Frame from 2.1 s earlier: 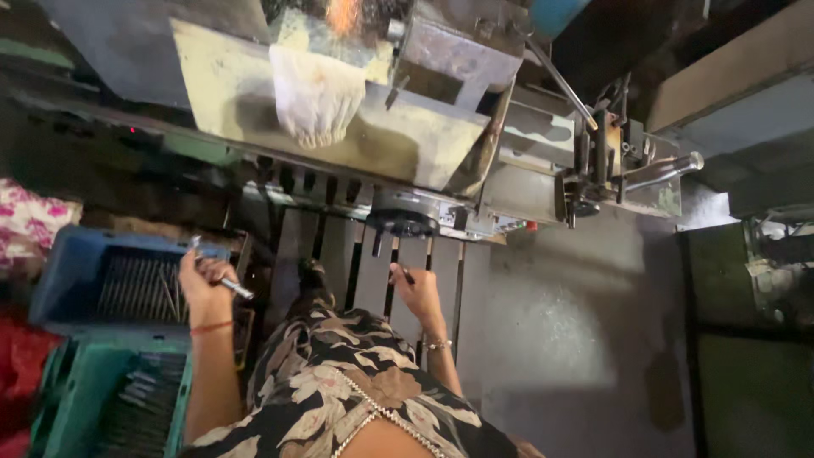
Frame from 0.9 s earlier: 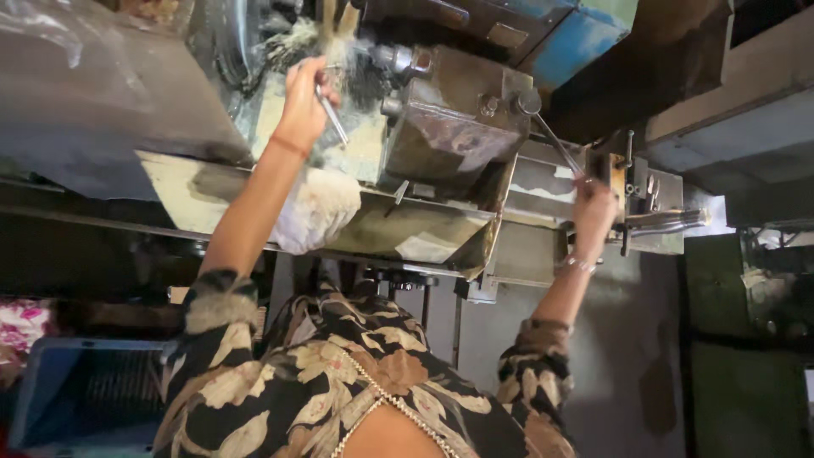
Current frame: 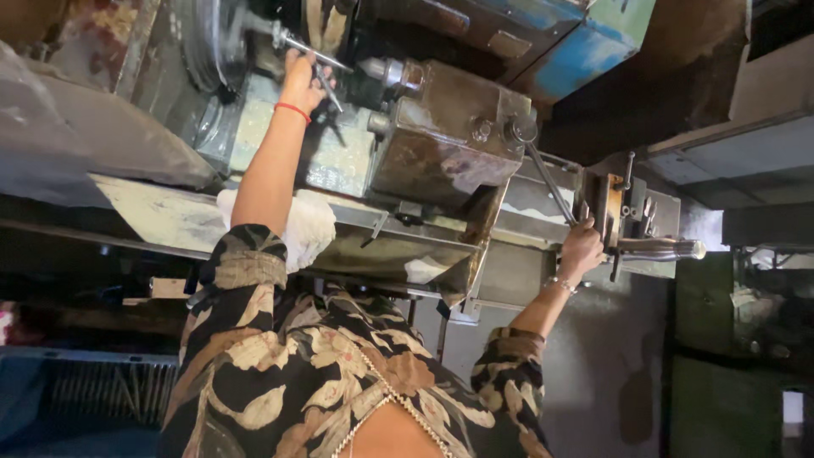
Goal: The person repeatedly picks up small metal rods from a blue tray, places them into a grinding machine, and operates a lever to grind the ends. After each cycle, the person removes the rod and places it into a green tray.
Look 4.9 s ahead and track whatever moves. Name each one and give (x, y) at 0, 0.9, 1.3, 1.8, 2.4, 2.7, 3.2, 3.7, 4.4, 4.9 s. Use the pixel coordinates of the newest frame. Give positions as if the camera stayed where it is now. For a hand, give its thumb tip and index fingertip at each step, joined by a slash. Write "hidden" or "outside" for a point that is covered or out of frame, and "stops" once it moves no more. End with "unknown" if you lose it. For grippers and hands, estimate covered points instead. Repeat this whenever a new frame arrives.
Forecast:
steel rod: (327, 87) (325, 59) (319, 57) (321, 48) (318, 44) (319, 46) (325, 40) (325, 40) hidden hidden
steel rod: (318, 55) (318, 61) (309, 59) (308, 52) (305, 50) (307, 69) (290, 156) (162, 289) (311, 276) (249, 310)
metal ring clamp with screw: hidden (300, 41) (290, 38) (285, 35) (283, 31) (283, 33) (289, 30) (289, 30) hidden hidden
metal ring clamp with screw: (279, 36) (283, 39) (269, 41) (264, 42) (264, 40) (265, 44) (291, 142) (162, 279) (311, 272) (248, 305)
long steel lever: (549, 182) (556, 178) (556, 178) (554, 186) (554, 188) (564, 194) stops
small dark tightening key: hidden hidden hidden hidden hidden hidden hidden hidden (353, 272) (287, 293)
left hand: (317, 32)/(311, 29) (327, 29)/(307, 15) (318, 22)/(284, 9) (308, 10)/(283, 4) (305, 1)/outside (298, 2)/(280, 13) (324, 150)/(310, 169) (188, 271)/(172, 294) (337, 262)/(319, 278) (267, 284)/(259, 306)
right hand: (593, 210)/(585, 231) (606, 202)/(597, 216) (605, 202)/(596, 216) (592, 219)/(585, 225) (579, 220)/(581, 234) (570, 250)/(561, 253) (480, 305)/(468, 304) (508, 274)/(497, 276) (364, 266)/(356, 281) (297, 284)/(281, 288)

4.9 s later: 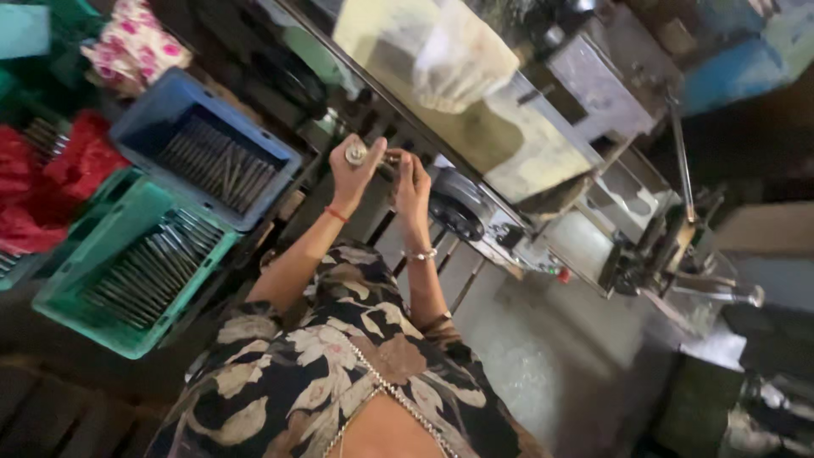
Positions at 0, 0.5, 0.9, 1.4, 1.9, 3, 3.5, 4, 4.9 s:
steel rod: (356, 158) (301, 165) (275, 191) (274, 191) hidden hidden hidden hidden hidden
steel rod: hidden hidden hidden hidden hidden (172, 262) (346, 188) (437, 220) (439, 212)
metal ring clamp with screw: (357, 153) (277, 131) (319, 119) (391, 213) (366, 213) (356, 215) (382, 177) (451, 205) (453, 186)
small dark tightening key: (393, 159) (323, 141) (360, 143) (413, 251) (388, 247) (376, 251) (406, 221) (471, 243) (480, 227)
left hand: (382, 142)/(364, 159) (295, 109)/(291, 135) (296, 155)/(289, 165) (301, 181)/(299, 188) (220, 198)/(209, 216) (203, 259)/(195, 248) (348, 149)/(371, 144) (441, 214)/(457, 187) (468, 200)/(459, 197)
right hand: (408, 153)/(389, 154) (309, 134)/(314, 123) (347, 136)/(350, 127) (405, 234)/(408, 228) (380, 231)/(382, 225) (368, 234)/(371, 227) (401, 204)/(401, 196) (468, 233)/(467, 225) (477, 219)/(473, 221)

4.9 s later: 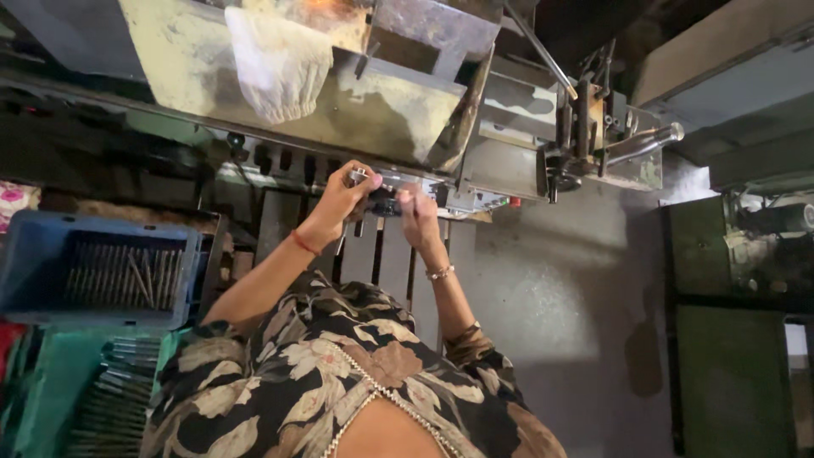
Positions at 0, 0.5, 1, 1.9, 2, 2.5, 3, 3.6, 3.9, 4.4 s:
steel rod: (359, 206) (330, 206) (335, 162) (317, 176) (317, 178) (306, 169) (301, 154) (346, 115) (362, 47) (321, 5)
metal ring clamp with screw: (359, 176) (355, 173) (338, 155) (330, 149) (330, 151) (322, 143) (321, 126) (357, 99) outside outside
long steel lever: (542, 53) (542, 53) (542, 53) (542, 53) (542, 53) (542, 53) (542, 53) (542, 53) (542, 53) (537, 82)
small dark tightening key: (407, 198) (383, 193) (378, 183) (366, 164) (364, 164) (358, 167) (354, 160) (391, 132) hidden hidden
left hand: (378, 181)/(370, 182) (372, 180)/(360, 186) (368, 154)/(352, 154) (356, 158)/(348, 151) (356, 161)/(345, 154) (346, 151)/(337, 148) (338, 135)/(336, 136) (380, 110)/(373, 113) outside/(398, 2) outside
right hand: (400, 193)/(399, 196) (379, 198)/(388, 189) (354, 190)/(354, 183) (357, 169)/(375, 164) (356, 174)/(374, 166) (348, 165)/(358, 162) (340, 177)/(331, 173) (374, 147)/(372, 154) (499, 79)/(503, 86) (578, 113)/(575, 138)

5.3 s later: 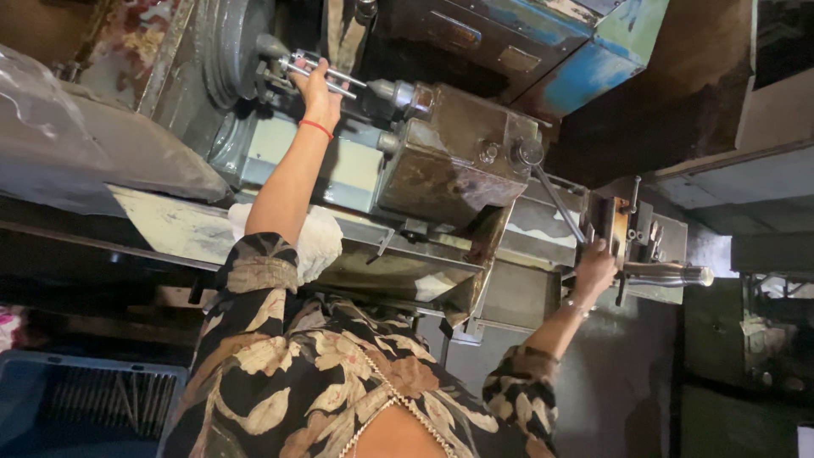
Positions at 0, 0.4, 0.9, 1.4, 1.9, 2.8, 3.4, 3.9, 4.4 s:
steel rod: (320, 81) (322, 88) (279, 198) (189, 309) (186, 324) (267, 433) outside (169, 388) (159, 412)
metal ring clamp with screw: (285, 66) (286, 62) (281, 184) (176, 282) (191, 315) (268, 434) (137, 450) (187, 409) (246, 403)
small dark tightening key: hidden hidden hidden (443, 323) (414, 322) (337, 318) (243, 336) hidden hidden
left hand: (326, 46)/(302, 40) (315, 33)/(296, 37) (327, 175)/(316, 189) (216, 262)/(216, 269) (218, 278)/(212, 301) (325, 336)/(290, 348) (213, 326)/(225, 339) (218, 333)/(214, 336) (195, 360)/(215, 348)
right hand: (602, 236)/(593, 249) (595, 260)/(594, 263) (484, 318)/(477, 323) (458, 322)/(448, 324) (384, 286)/(377, 295) (342, 307)/(328, 311) (243, 333)/(238, 322) (317, 315)/(310, 319) (357, 344)/(348, 343)

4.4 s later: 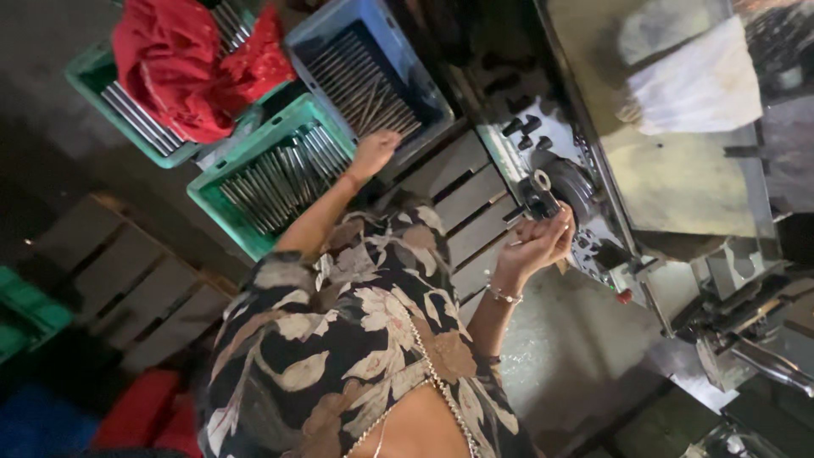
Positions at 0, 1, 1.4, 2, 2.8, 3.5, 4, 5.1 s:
steel rod: hidden (315, 172) (455, 144) (477, 188) (511, 188) (568, 232) (566, 241) (431, 104)
metal ring clamp with screw: (542, 182) (500, 174) (497, 142) (486, 189) (526, 183) (587, 227) (585, 234) (452, 51)
small dark tightening key: hidden hidden hidden (493, 200) (536, 216) (578, 282) (579, 275) (586, 221)
left hand: (405, 123)/(409, 128) (329, 171)/(319, 158) (466, 149)/(481, 119) (488, 199)/(506, 187) (540, 207)/(534, 194) (592, 249)/(584, 242) (598, 257)/(582, 250) (450, 46)/(433, 58)
right hand: (566, 215)/(557, 209) (514, 201)/(511, 194) (514, 174)/(512, 166) (512, 189)/(499, 203) (532, 222)/(533, 213) (564, 271)/(549, 262) (574, 277)/(555, 274) (588, 205)/(574, 213)

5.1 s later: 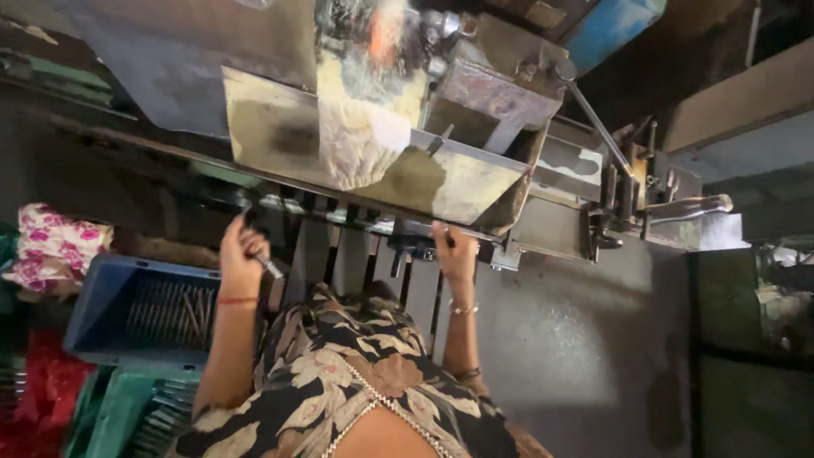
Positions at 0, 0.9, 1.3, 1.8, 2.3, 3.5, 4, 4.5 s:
steel rod: hidden hidden (374, 25) (373, 37) (393, 24) (365, 32) (363, 31) (359, 26)
steel rod: (263, 258) (391, 68) (380, 73) (384, 62) (403, 22) (375, 26) stops
metal ring clamp with screw: (244, 214) hidden hidden hidden outside (345, 12) stops
metal ring clamp with screw: hidden hidden (345, 14) (345, 18) outside (331, 19) stops
long steel lever: (600, 129) (586, 138) stops
left hand: (238, 212)/(234, 230) (386, 11)/(373, 9) (377, 14)/(367, 10) (380, 14)/(369, 8) (408, 1)/outside outside outside outside
right hand: (435, 226)/(436, 237) (618, 158)/(620, 181) (628, 169)/(620, 190) (627, 178)/(616, 193) (638, 170)/(627, 186) (621, 184)/(614, 202) (612, 196)/(610, 198) (607, 193)/(610, 197)

